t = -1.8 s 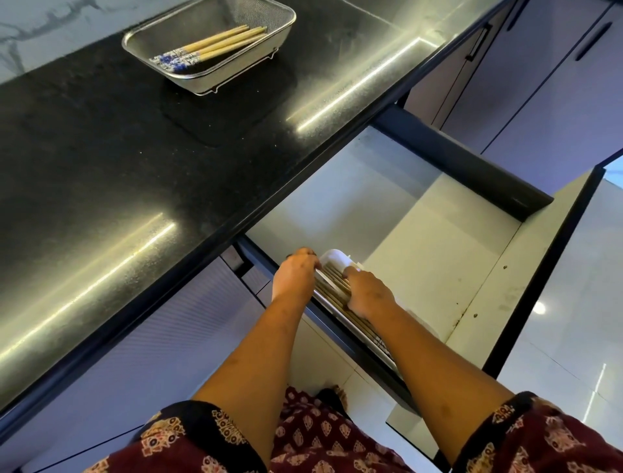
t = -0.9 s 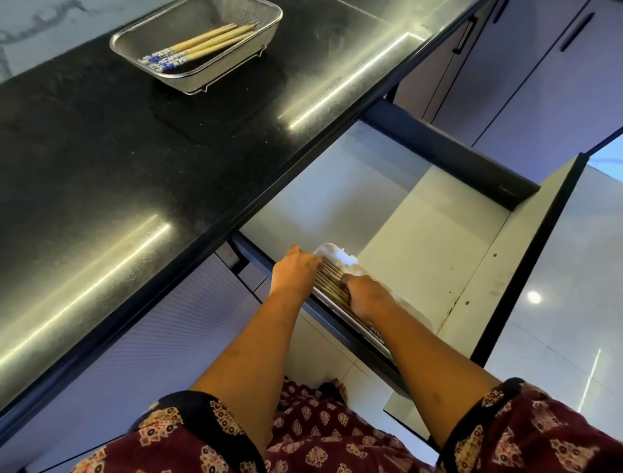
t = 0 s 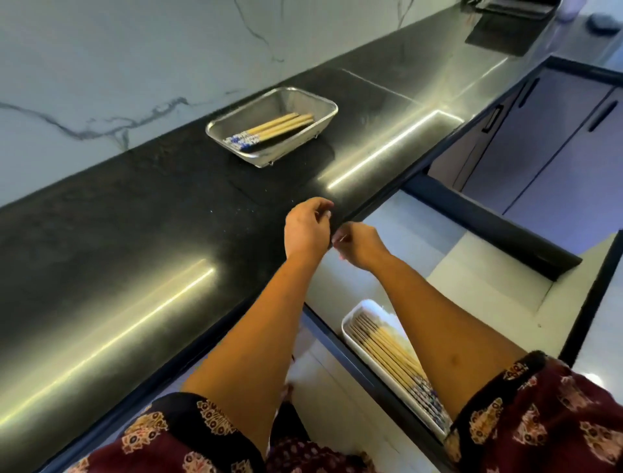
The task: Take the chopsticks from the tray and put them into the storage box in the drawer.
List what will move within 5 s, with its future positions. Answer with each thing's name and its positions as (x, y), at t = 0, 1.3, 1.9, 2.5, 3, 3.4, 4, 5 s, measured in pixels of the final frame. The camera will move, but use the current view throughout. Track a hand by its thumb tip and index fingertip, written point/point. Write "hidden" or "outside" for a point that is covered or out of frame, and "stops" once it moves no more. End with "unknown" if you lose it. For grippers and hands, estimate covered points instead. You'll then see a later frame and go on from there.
bunch of wooden chopsticks with blue patterned ends: (273, 134) (273, 128) (275, 128) (272, 127) (273, 127) (276, 99) (200, 123) (251, 174)
left hand: (325, 211)/(330, 204) (228, 134)/(238, 136) (231, 137)/(242, 139) (230, 135)/(241, 136) (229, 133)/(241, 133) (231, 112)/(234, 107) (199, 112)/(211, 106) (242, 134)/(251, 129)
right hand: (333, 239)/(334, 244) (254, 139)/(264, 141) (255, 141)/(259, 143) (253, 136)/(263, 142) (259, 138)/(266, 142) (255, 114)/(253, 115) (208, 162)/(198, 151) (258, 213)/(252, 214)

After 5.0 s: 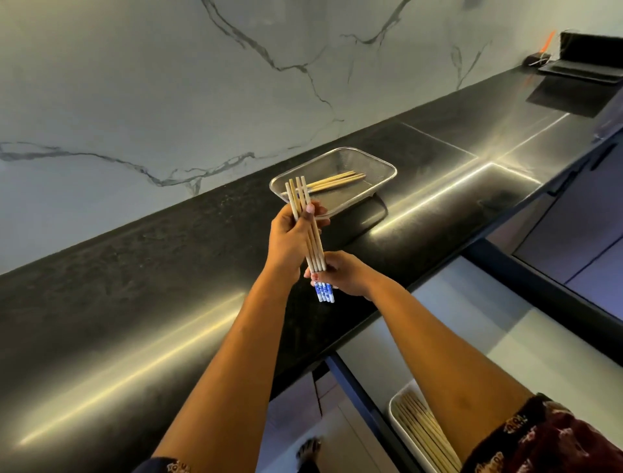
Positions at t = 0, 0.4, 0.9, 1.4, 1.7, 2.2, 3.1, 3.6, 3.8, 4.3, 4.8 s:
bunch of wooden chopsticks with blue patterned ends: (311, 240) (410, 306) (457, 437) (450, 464) (443, 459) (440, 456) hidden hidden hidden hidden hidden
bunch of wooden chopsticks with blue patterned ends: (328, 183) (328, 183) (328, 183) (328, 183) (328, 183) (328, 183) (328, 183) (328, 183) (323, 176) (327, 178) (323, 153)
left hand: (309, 205)/(318, 201) (402, 251)/(407, 246) (416, 367)/(413, 359) (400, 392)/(401, 378) (400, 398)/(402, 383) (394, 398)/(403, 383) (334, 234)/(333, 220) (286, 184)/(289, 175) (288, 185)/(295, 174) (304, 191)/(307, 188) (314, 167)/(314, 162)
right hand: (311, 275)/(305, 274) (401, 324)/(395, 321) (453, 440)/(454, 452) (455, 472)/outside (444, 460)/(429, 445) (429, 442)/(432, 445) (358, 249)/(356, 247) (312, 182)/(311, 178) (313, 185)/(316, 186) (315, 187)/(314, 187) (312, 159)/(310, 161)

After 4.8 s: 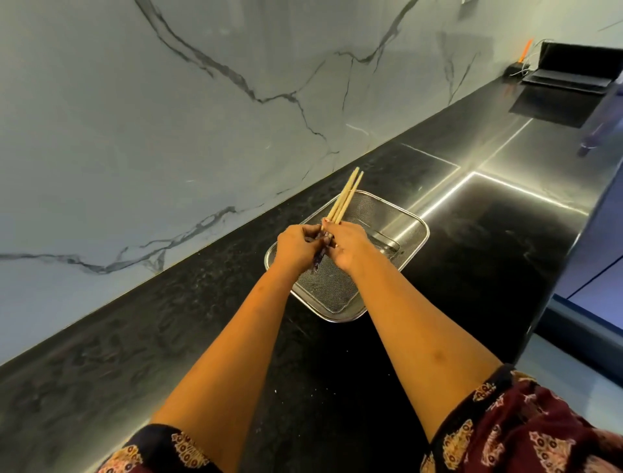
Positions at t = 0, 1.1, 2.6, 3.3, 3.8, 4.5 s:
bunch of wooden chopsticks with blue patterned ends: (337, 215) (360, 340) outside outside outside hidden
left hand: (327, 237)/(325, 227) (385, 352)/(401, 339) outside outside outside outside
right hand: (322, 223)/(318, 224) (361, 390)/(347, 386) outside outside outside outside

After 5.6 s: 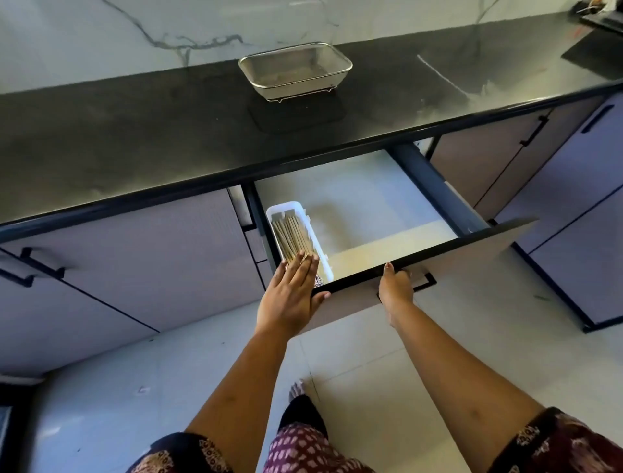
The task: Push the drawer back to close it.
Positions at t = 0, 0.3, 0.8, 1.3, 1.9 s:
kitchen drawer with black handle: (370, 229) (357, 211) (348, 190) (336, 188) (338, 184)
left hand: (327, 289)/(314, 254) (310, 246)/(293, 210) (288, 194)/(257, 160) (259, 196)/(257, 156) (251, 194)/(258, 155)
right hand: (391, 264)/(397, 272) (355, 237)/(377, 244) (329, 242)/(341, 210) (321, 220)/(330, 191) (318, 214)/(325, 186)

